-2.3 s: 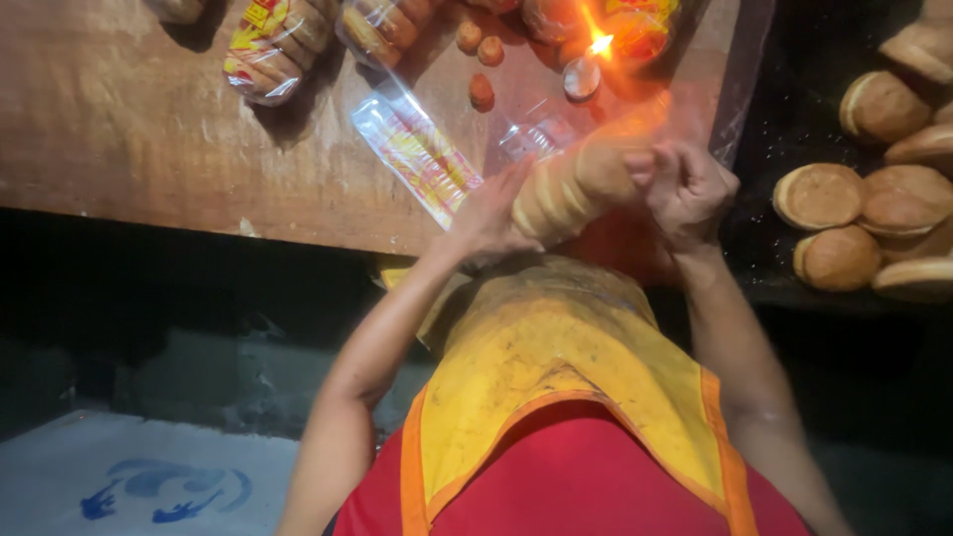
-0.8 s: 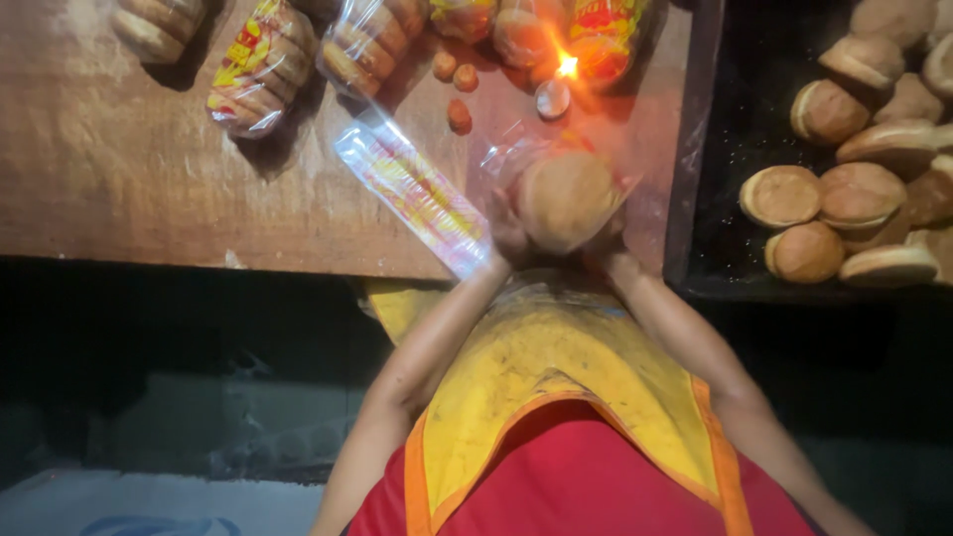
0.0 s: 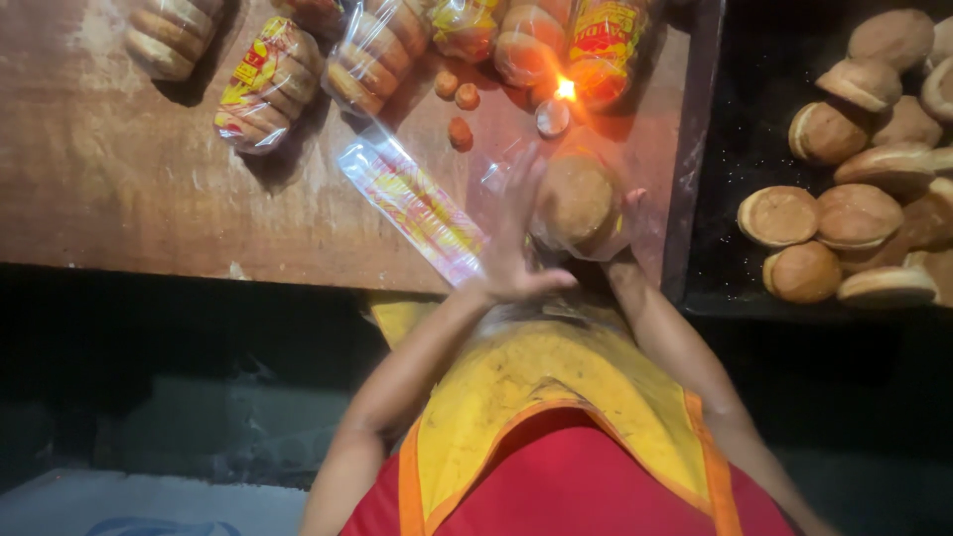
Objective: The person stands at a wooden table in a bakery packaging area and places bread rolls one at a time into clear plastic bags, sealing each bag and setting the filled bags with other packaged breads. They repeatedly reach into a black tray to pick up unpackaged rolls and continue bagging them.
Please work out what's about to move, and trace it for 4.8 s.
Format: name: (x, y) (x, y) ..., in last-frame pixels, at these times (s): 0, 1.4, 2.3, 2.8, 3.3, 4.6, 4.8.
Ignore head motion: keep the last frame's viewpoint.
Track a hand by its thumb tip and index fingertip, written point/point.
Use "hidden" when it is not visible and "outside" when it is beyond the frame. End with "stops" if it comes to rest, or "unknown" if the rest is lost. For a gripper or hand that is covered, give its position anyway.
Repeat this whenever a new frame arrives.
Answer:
clear printed bag of bread rolls: (578, 205) (551, 238) (537, 250) (535, 266) (544, 262) (563, 219) (557, 240)
left hand: (553, 264)/(531, 155) (537, 246)/(559, 233) (536, 262)/(536, 245) (527, 259)/(534, 244) (555, 208)/(544, 181) (553, 136)/(538, 163) (556, 184)/(539, 189)
right hand: (660, 187)/(600, 155) (558, 231)/(556, 189) (574, 267)/(549, 261) (552, 259)/(534, 236) (565, 201)/(556, 195) (566, 126)/(564, 138) (569, 179)/(587, 181)

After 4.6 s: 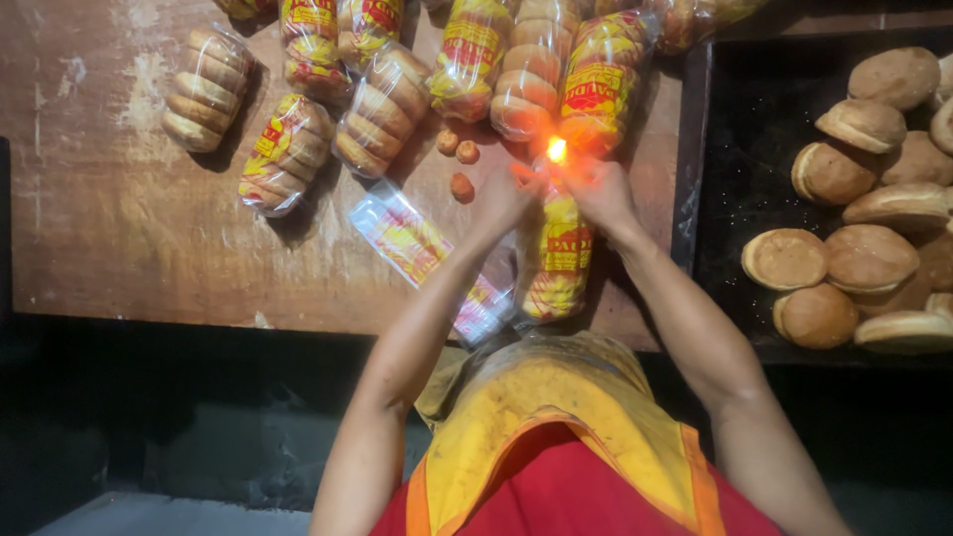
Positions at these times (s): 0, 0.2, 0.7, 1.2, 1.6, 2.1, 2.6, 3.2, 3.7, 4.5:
clear printed bag of bread rolls: (557, 253) (550, 273) (537, 286) (495, 278) (299, 226) (300, 242) stops
packaged rolls with yellow label: (286, 155) (286, 155) (286, 155) (286, 155) (261, 143) (293, 139) stops
clear plastic bread bag with yellow label: hidden hidden hidden hidden hidden (550, 325) (551, 306) (611, 269) (592, 294) (541, 285)
round bread roll: (783, 259) (783, 259) (783, 259) (783, 259) (783, 259) (783, 259) (783, 259) (783, 259) (783, 259) (735, 228)
left hand: (545, 175)/(534, 200) (549, 220)/(534, 225) (515, 235)/(536, 235) (497, 301)/(454, 250) (340, 234)/(279, 219) (501, 313)/(482, 288) (479, 268)/(490, 276) (551, 343)/(563, 322) (566, 289)/(547, 292) (482, 259)/(478, 257)
right hand: (556, 165)/(557, 176) (562, 215)/(579, 216) (592, 244)/(585, 235) (531, 290)/(523, 261) (525, 253)/(523, 202) (554, 290)/(554, 242) (557, 293)/(568, 250) (648, 226)/(639, 216) (566, 327)/(572, 299) (689, 258)/(706, 236)

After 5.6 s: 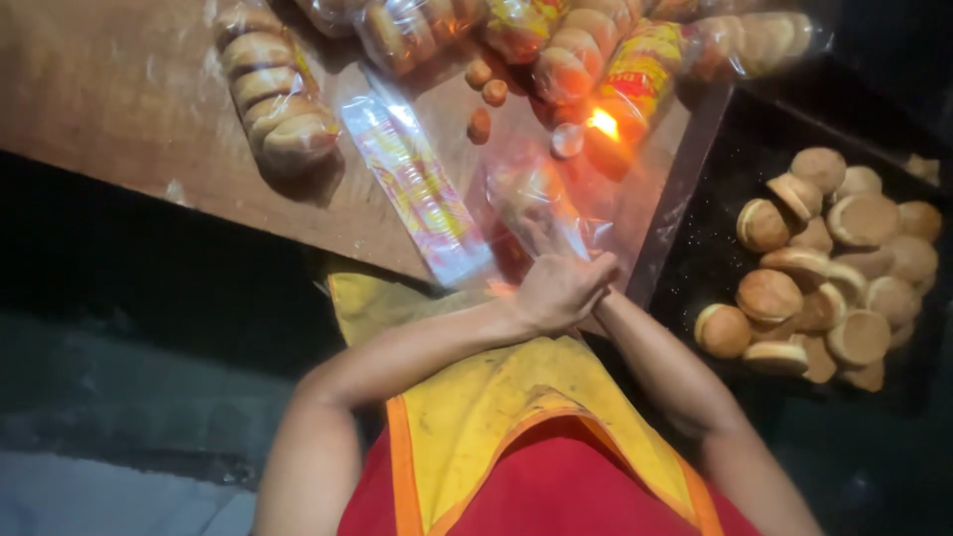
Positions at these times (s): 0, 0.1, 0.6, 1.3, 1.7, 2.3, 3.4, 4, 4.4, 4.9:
clear plastic bread bag with yellow label: (543, 208) (534, 206) (535, 230) (598, 227) (651, 255) (572, 260) (593, 235) (577, 238) (558, 269) (579, 254)
round bread roll: (524, 198) (512, 191) (526, 206) (545, 224) (587, 241) hidden (541, 222) (536, 223) hidden hidden
round bread roll: (768, 295) (768, 295) (770, 272) (772, 239) (712, 318) (536, 232) hidden hidden hidden hidden
round bread roll: (722, 331) (722, 331) (722, 331) (722, 331) (722, 331) (722, 331) (699, 318) (680, 286) (560, 230) (546, 235)
left hand: (608, 281)/(606, 267) (608, 277)/(611, 260) (546, 196)/(540, 176) (512, 208)/(515, 178) (552, 215)/(542, 209) (512, 196)/(509, 183) (493, 179)/(484, 182) (494, 195)/(488, 190) (497, 202)/(492, 190) (487, 192)/(477, 189)
right hand: (559, 236)/(537, 207) (520, 228)/(496, 196) unknown

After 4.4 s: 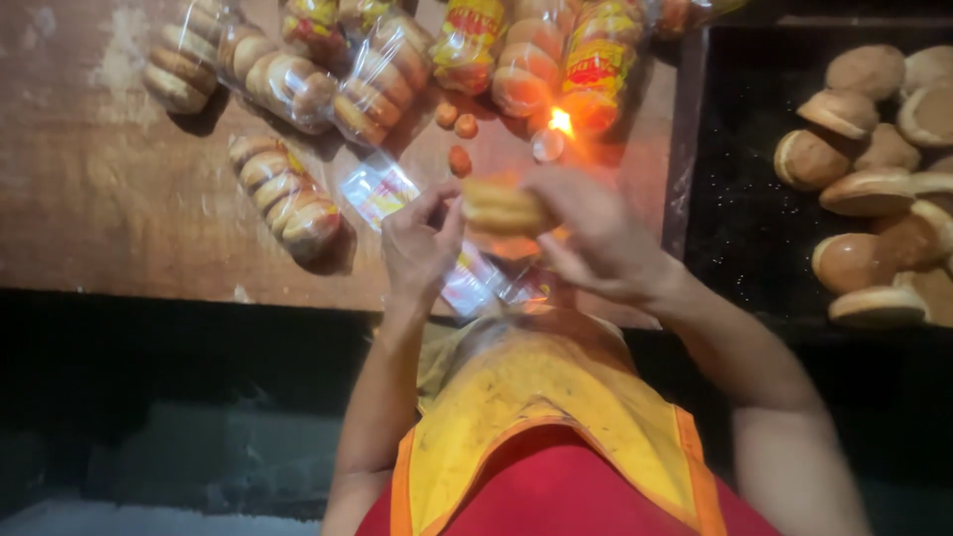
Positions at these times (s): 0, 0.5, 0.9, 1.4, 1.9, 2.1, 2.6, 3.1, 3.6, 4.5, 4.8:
clear plastic bread bag with yellow label: (503, 246) (514, 229) (507, 226) (514, 213) (506, 219) (499, 224) (497, 224) (508, 213) (509, 215) (489, 227) (484, 238)
round bread roll: (506, 208) (526, 214) (536, 216) (540, 201) (519, 206) (498, 216) hidden hidden hidden hidden hidden
round bread roll: (868, 191) (868, 191) (904, 189) (770, 211) (716, 212) (602, 200) (486, 215) (519, 208) (519, 209) (487, 223) hidden
round bread roll: (812, 159) (812, 159) (812, 159) (812, 159) (812, 159) (812, 159) (812, 159) (815, 142) (779, 152) (603, 201) (472, 216)
left hand: (461, 198)/(457, 188) (454, 192)/(450, 191) (452, 194)/(447, 193) (456, 193)/(451, 188) (449, 197)/(447, 190) (460, 194)/(456, 189) (454, 189)/(448, 182) (439, 191)/(434, 184) (446, 194)/(440, 188) stops
right hand: (543, 236)/(547, 171) (473, 222)/(467, 215) (809, 173)/(894, 148) (737, 232)/(815, 185) (756, 229)/(674, 180) (624, 232)/(623, 167) (481, 230)/(483, 225) (796, 120)/(860, 118) (806, 128)/(820, 129) (644, 241)/(649, 164) (475, 239)/(466, 214)

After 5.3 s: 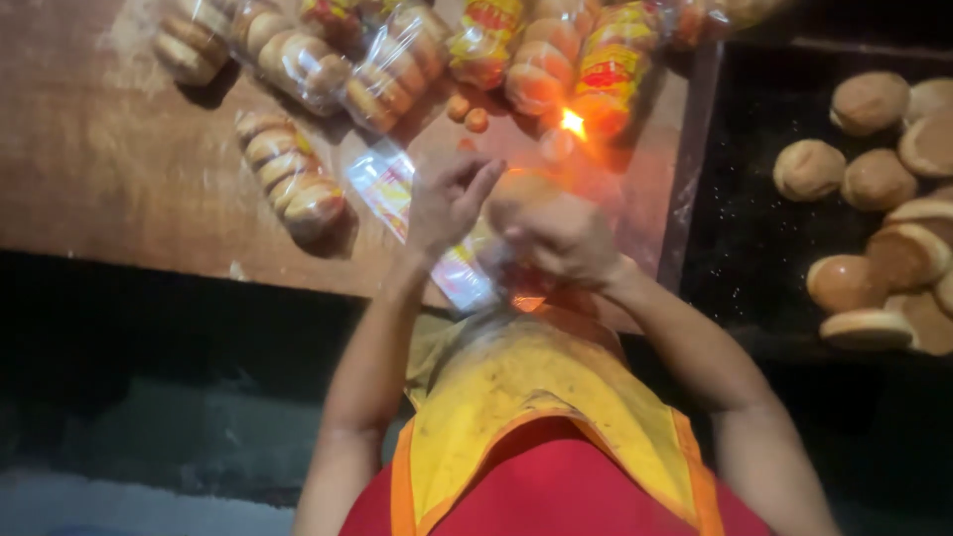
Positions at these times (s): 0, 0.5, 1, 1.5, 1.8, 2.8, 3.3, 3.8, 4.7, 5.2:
clear plastic bread bag with yellow label: (514, 223) (541, 249) (548, 243) (559, 218) (560, 236) (516, 228) (519, 237) (530, 232) (557, 218) (557, 219)
round bread roll: (521, 201) (602, 219) (592, 219) (558, 194) hidden hidden hidden hidden hidden hidden
left hand: (491, 164)/(488, 156) (502, 269)/(542, 219) (497, 280)/(540, 214) (525, 252)/(522, 178) (536, 244)/(564, 213) (514, 267)/(499, 235) (520, 255)/(526, 239) (527, 244)/(539, 225) (557, 136)/(546, 162) (553, 141)/(544, 161)
right hand: (520, 237)/(516, 226) (629, 197)/(616, 213) (627, 201)/(614, 211) (525, 241)/(527, 236) (528, 268)/(531, 258) (528, 250)/(531, 243) (531, 224)/(526, 192) (537, 250)/(542, 197) (567, 131)/(569, 148) (563, 130)/(563, 149)

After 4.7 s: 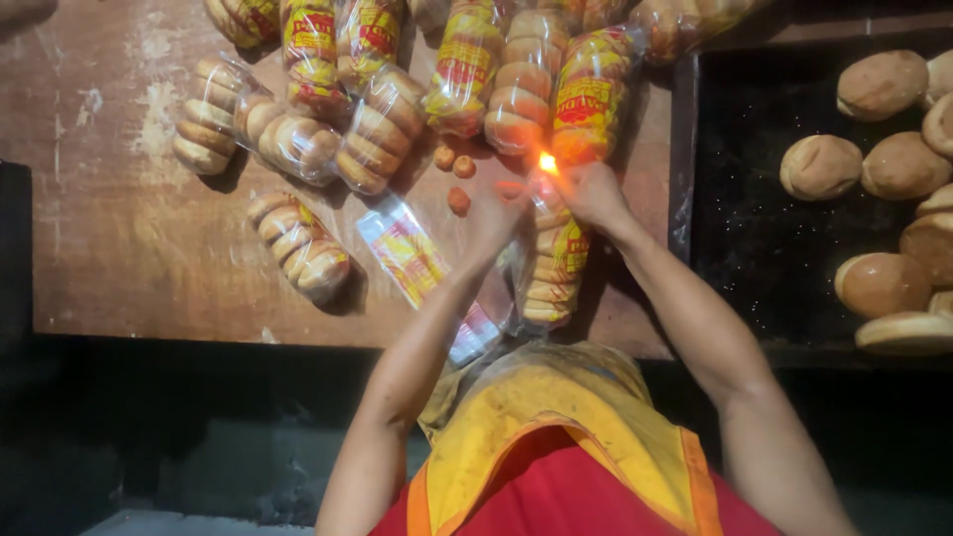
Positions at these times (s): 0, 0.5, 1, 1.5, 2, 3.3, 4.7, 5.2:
clear printed bag of bread rolls: (299, 246) (299, 246) (299, 246) (299, 246) (299, 246) (285, 187) (301, 171) (301, 171)
clear plastic bread bag with yellow label: (552, 256) (553, 256) (542, 266) (525, 274) (476, 274) (205, 235) stops
empty clear printed plastic bag: hidden hidden hidden hidden hidden (524, 267) (522, 263) (528, 234)
left hand: (536, 182)/(532, 207) (533, 188)/(529, 206) (538, 198)/(529, 206) (514, 229)/(520, 228) (471, 263)/(436, 225) (308, 186)/(269, 168) (495, 268)/(482, 267) (482, 249)/(480, 236)
right hand: (549, 174)/(556, 188) (545, 174)/(550, 191) (557, 194)/(569, 204) (558, 261)/(563, 224) (530, 226)/(480, 218) (549, 272)/(546, 262) (522, 263)/(534, 233) (774, 110)/(828, 69)

